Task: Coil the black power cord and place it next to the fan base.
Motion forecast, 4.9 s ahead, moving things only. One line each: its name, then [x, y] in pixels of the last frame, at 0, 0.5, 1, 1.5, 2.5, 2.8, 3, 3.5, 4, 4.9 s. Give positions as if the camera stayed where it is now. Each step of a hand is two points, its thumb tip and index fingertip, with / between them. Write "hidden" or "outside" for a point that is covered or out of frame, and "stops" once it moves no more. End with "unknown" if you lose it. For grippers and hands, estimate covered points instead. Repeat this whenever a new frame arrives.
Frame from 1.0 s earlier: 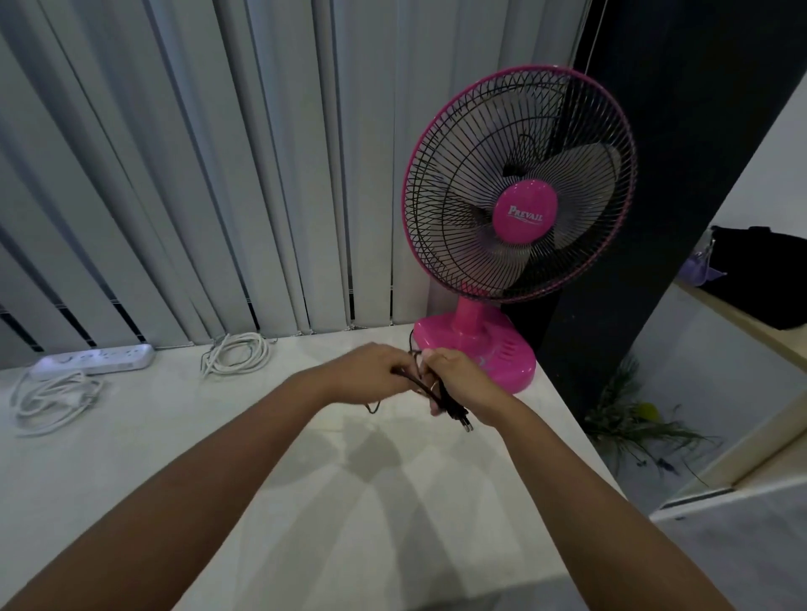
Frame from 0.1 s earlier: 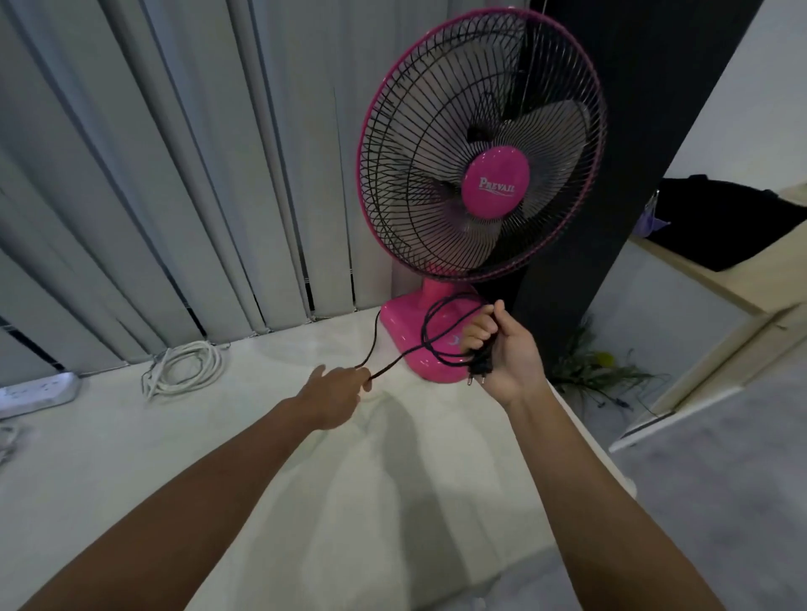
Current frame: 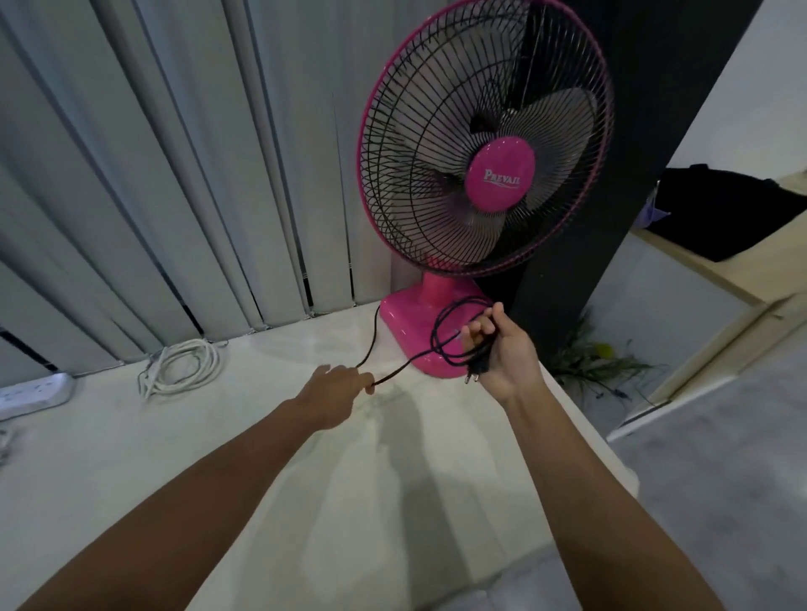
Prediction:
black power cord: [456, 334] [419, 365] [388, 375] [371, 319] [364, 295] [361, 297] [355, 295] [355, 313] [353, 312] [346, 311]
left hand: [337, 392]/[369, 387] [392, 375]/[406, 373] [355, 346]/[364, 343] [354, 321]/[359, 322] [344, 284]/[346, 296] [340, 296]/[340, 303] [333, 299]/[332, 300] [338, 321]/[337, 321] [348, 316]/[344, 323] [309, 320]/[309, 330]
right hand: [493, 304]/[489, 317] [415, 318]/[414, 331] [380, 337]/[376, 361] [381, 273]/[381, 289] [380, 301]/[373, 309] [370, 304]/[373, 305] [366, 309]/[378, 306] [362, 312]/[378, 308] [366, 313]/[374, 308] [355, 328]/[370, 312]

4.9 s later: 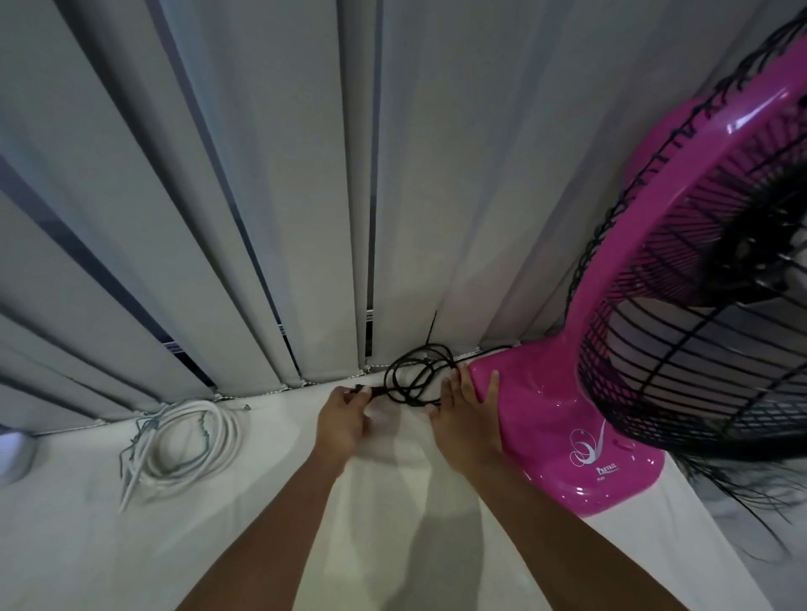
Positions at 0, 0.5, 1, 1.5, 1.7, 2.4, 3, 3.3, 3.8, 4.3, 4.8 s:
left hand: [366, 387]/[364, 401] [343, 385]/[336, 395] [414, 415]/[411, 374] [415, 403]/[413, 371] [416, 400]/[412, 374] [365, 381]/[371, 385] [407, 372]/[403, 398] [409, 404]/[409, 402] [400, 388]/[402, 381] [397, 404]/[398, 405] [388, 375]/[390, 377]
right hand: [430, 404]/[448, 375] [434, 402]/[446, 370] [440, 402]/[452, 365] [434, 408]/[457, 395] [461, 433]/[459, 414] [451, 444]/[440, 426] [430, 403]/[427, 401] [425, 416]/[419, 420] [410, 394]/[421, 412] [436, 376]/[434, 392] [431, 382]/[443, 380]

